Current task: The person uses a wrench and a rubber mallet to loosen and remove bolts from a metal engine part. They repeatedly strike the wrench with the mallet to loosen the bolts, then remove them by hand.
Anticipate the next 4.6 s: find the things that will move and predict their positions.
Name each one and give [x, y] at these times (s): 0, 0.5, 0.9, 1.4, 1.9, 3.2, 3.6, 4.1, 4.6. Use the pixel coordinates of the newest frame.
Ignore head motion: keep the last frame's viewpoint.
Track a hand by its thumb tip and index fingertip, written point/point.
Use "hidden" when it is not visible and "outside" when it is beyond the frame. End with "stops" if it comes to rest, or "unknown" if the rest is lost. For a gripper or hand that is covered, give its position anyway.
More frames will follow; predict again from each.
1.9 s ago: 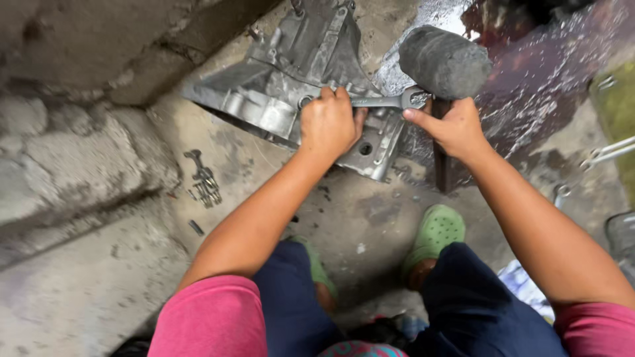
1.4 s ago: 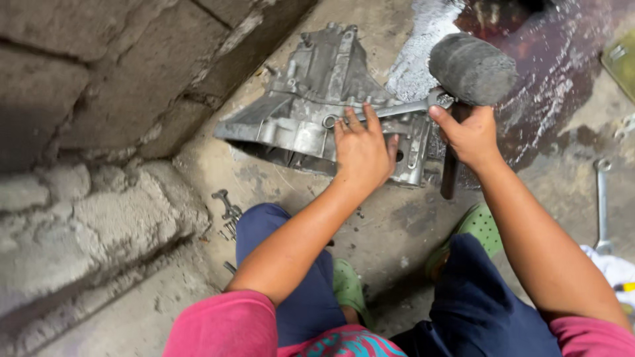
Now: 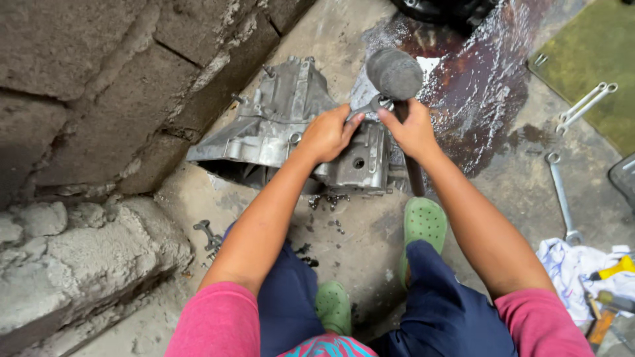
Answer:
black rubber mallet: [396, 81] [411, 142] [433, 157] [449, 144] [456, 162] [395, 96] [392, 99] [400, 115] [408, 92]
large silver combination wrench: [347, 118] [344, 117] [343, 113] [350, 124] [350, 132] [342, 126] [344, 126] [333, 127] [337, 123]
left hand: [362, 116]/[347, 119] [361, 114]/[352, 115] [359, 113]/[344, 117] [369, 132]/[350, 124] [365, 147]/[360, 130] [356, 133]/[348, 109] [355, 136]/[353, 107] [365, 124]/[362, 122] [369, 120]/[366, 120]
right hand: [383, 111]/[392, 101] [404, 160]/[404, 155] [411, 144]/[412, 148] [419, 153]/[421, 163] [422, 166]/[424, 180] [377, 118]/[377, 114] [377, 124]/[377, 121] [387, 136]/[389, 126] [381, 118]/[386, 109]

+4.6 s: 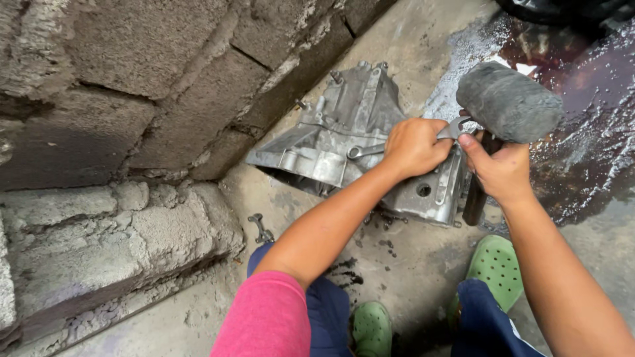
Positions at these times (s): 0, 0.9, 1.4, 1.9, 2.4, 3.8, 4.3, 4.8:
black rubber mallet: [504, 111] [498, 107] [551, 207] [483, 160] [534, 156] [497, 193] [476, 213] [502, 193]
large silver combination wrench: [409, 140] [416, 140] [415, 139] [413, 134] [417, 143] [404, 175] stops
left hand: [448, 140]/[444, 139] [426, 145]/[417, 147] [422, 144]/[415, 145] [422, 141]/[412, 141] [430, 151]/[420, 151] [446, 188]/[427, 188] [429, 210]/[426, 195] [444, 198]/[428, 190]
right hand: [463, 139]/[472, 129] [468, 135]/[467, 122] [495, 182]/[500, 170] [473, 183]/[476, 177] [496, 170]/[507, 159] [438, 193]/[439, 180] [425, 202]/[437, 191] [443, 192]/[448, 188]

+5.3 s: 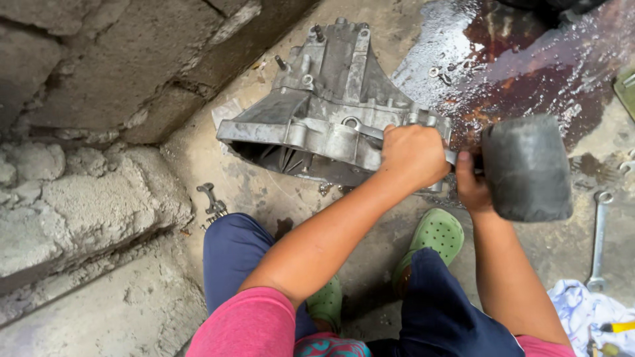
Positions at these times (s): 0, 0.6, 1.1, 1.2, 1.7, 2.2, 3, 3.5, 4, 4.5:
black rubber mallet: [525, 169] [530, 151] [544, 103] [547, 95] [523, 62] [506, 68] [479, 37] [470, 23] [439, 7] [475, 29]
large silver combination wrench: [409, 142] [427, 148] [427, 131] [426, 129] [422, 118] [409, 119] [387, 106] [386, 98] [377, 94] [384, 107]
left hand: [438, 159]/[428, 157] [444, 168]/[440, 157] [459, 141]/[443, 127] [456, 139]/[443, 126] [452, 126]/[436, 113] [445, 130]/[426, 113] [416, 115]/[402, 96] [417, 104]/[393, 84] [412, 84]/[383, 76] [413, 88]/[398, 98]
right hand: [462, 153]/[465, 149] [473, 157]/[482, 154] [486, 119]/[493, 122] [487, 115]/[493, 118] [472, 85]/[487, 92] [463, 88]/[472, 99] [436, 72]/[453, 75] [429, 60]/[447, 57] [417, 44]/[434, 40] [434, 74]/[446, 71]

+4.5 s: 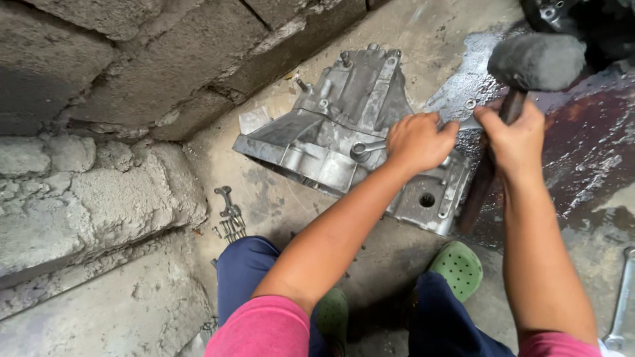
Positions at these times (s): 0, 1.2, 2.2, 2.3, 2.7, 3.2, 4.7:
black rubber mallet: [530, 71] [495, 168] [477, 85] [472, 87] [464, 102] [453, 133] [478, 125]
large silver combination wrench: [422, 136] [416, 181] [421, 152] [418, 154] [413, 159] [403, 181] [415, 178]
left hand: [456, 122]/[436, 128] [449, 132]/[434, 135] [414, 139]/[442, 149] [409, 141]/[436, 155] [404, 153]/[434, 166] [391, 171]/[420, 180] [402, 162]/[422, 186]
right hand: [479, 110]/[491, 108] [470, 198]/[476, 197] [472, 138]/[484, 135] [471, 139]/[482, 137] [468, 139]/[483, 140] [455, 171]/[467, 179] [463, 174]/[476, 169]

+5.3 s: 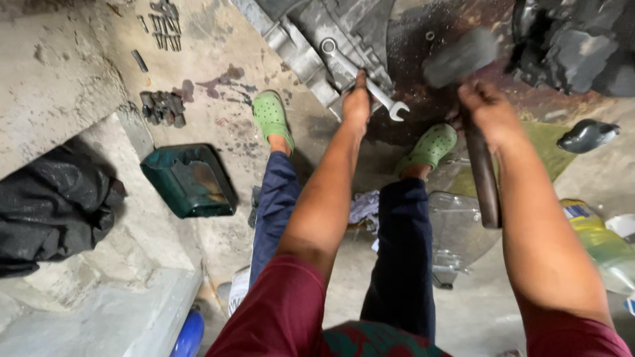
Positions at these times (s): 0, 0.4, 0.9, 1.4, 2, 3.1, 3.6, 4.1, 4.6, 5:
black rubber mallet: [462, 65] [472, 79] [561, 51] [394, 135] [443, 162] [398, 119] stops
large silver combination wrench: [364, 79] [363, 81] [355, 85] [342, 94] [344, 97] [257, 84] [238, 86] [270, 62] [287, 34] [303, 44]
grey metal gearbox housing: [322, 40] [322, 40] [322, 40] [322, 40] [322, 40] [322, 40] [335, 28] [337, 31] [336, 15] [340, 33]
left hand: [363, 60]/[375, 79] [362, 63]/[369, 80] [357, 69]/[362, 93] [342, 74]/[347, 100] [356, 96]/[354, 107] [268, 110]/[268, 114] [264, 96]/[254, 103] [326, 59]/[301, 35] [344, 45]/[299, 30] [355, 68]/[311, 49]
right hand: [464, 88]/[460, 87] [478, 90]/[460, 101] [541, 71]/[507, 90] [418, 144]/[403, 155] [434, 181]/[427, 182] [346, 108]/[373, 105] [337, 107]/[333, 107] [366, 105]/[365, 94] [364, 95]/[348, 87] [370, 116]/[336, 95]

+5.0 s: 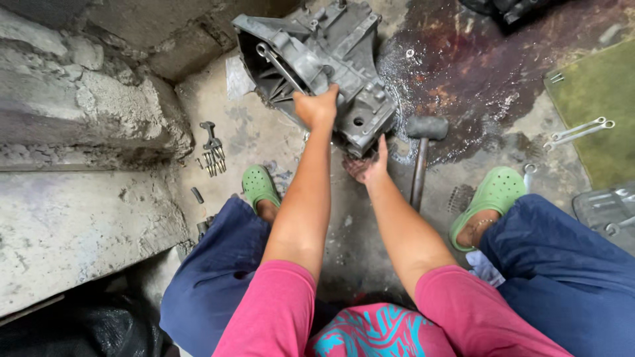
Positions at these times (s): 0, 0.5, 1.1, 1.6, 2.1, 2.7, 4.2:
large silver combination wrench: [292, 79] [313, 84] [313, 97] [336, 155] [320, 180] [391, 169] [416, 155]
grey metal gearbox housing: [322, 74] [325, 71] [326, 67] [355, 122] [362, 132] stops
left hand: [338, 73]/[303, 86] [357, 85]/[323, 92] [362, 85]/[315, 103] [383, 156]/[340, 166] [342, 184]/[335, 189] [401, 172]/[407, 174] [424, 158]/[420, 111]
right hand: [386, 122]/[351, 134] [362, 133]/[390, 112] [364, 152]/[371, 126] [386, 205]/[393, 186] [390, 203]/[399, 196] [419, 194]/[419, 199] [422, 150]/[443, 151]

